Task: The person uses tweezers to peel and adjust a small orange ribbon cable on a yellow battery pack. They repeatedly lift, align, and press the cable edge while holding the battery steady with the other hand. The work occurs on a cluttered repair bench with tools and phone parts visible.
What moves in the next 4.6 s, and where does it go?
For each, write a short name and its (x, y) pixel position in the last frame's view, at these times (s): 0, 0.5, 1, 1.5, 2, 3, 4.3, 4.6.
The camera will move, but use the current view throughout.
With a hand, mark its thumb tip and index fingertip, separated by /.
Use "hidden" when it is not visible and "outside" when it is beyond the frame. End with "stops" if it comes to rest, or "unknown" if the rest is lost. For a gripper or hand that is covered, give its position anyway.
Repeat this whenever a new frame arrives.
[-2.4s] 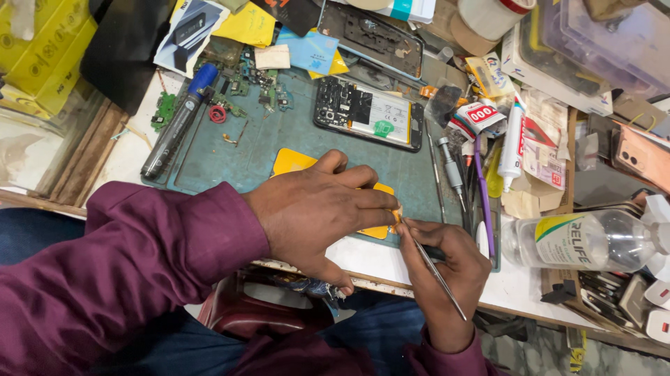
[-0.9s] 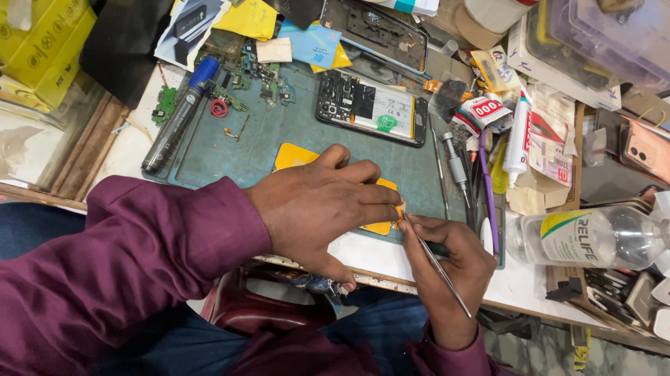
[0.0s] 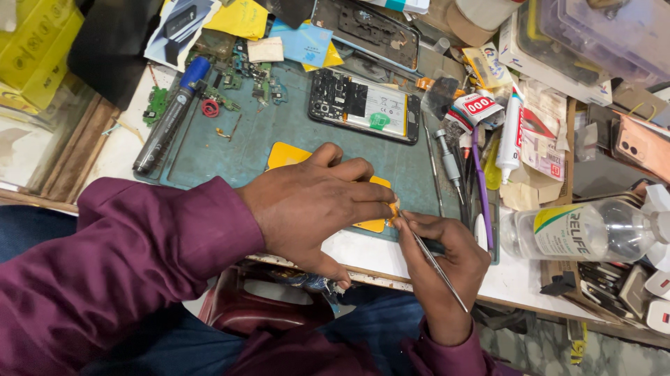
metal tweezers: (435, 263) (433, 265) (432, 263) (437, 265) (447, 262) (442, 244) (449, 245) (448, 246)
right hand: (401, 222)/(412, 228) (400, 225)/(411, 231) (399, 223)/(411, 231) (405, 223)/(414, 227) (413, 226)/(426, 219) (412, 216)/(421, 209) (409, 221)/(414, 215) (407, 221)/(412, 218)

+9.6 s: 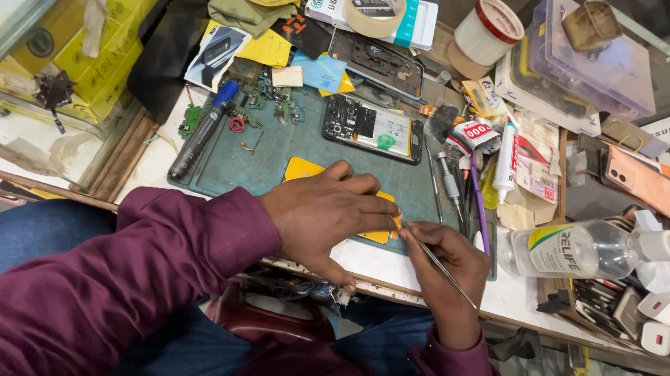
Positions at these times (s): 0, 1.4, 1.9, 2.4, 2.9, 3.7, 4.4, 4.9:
metal tweezers: (442, 267) (441, 298) (441, 270) (467, 274) (451, 271) (429, 263) (470, 274) (473, 263)
left hand: (344, 293)/(394, 227) (378, 269)/(375, 261) (375, 267)/(411, 204) (376, 266)/(412, 193) (381, 258)/(394, 175) (384, 248)/(395, 155) (371, 278)/(394, 207) (359, 303)/(401, 220)
right hand: (407, 234)/(412, 233) (398, 287)/(408, 272) (420, 244)/(428, 224) (452, 244)/(439, 229) (397, 266)/(432, 230) (374, 262)/(418, 213) (464, 246)/(481, 206) (461, 240)/(468, 221)

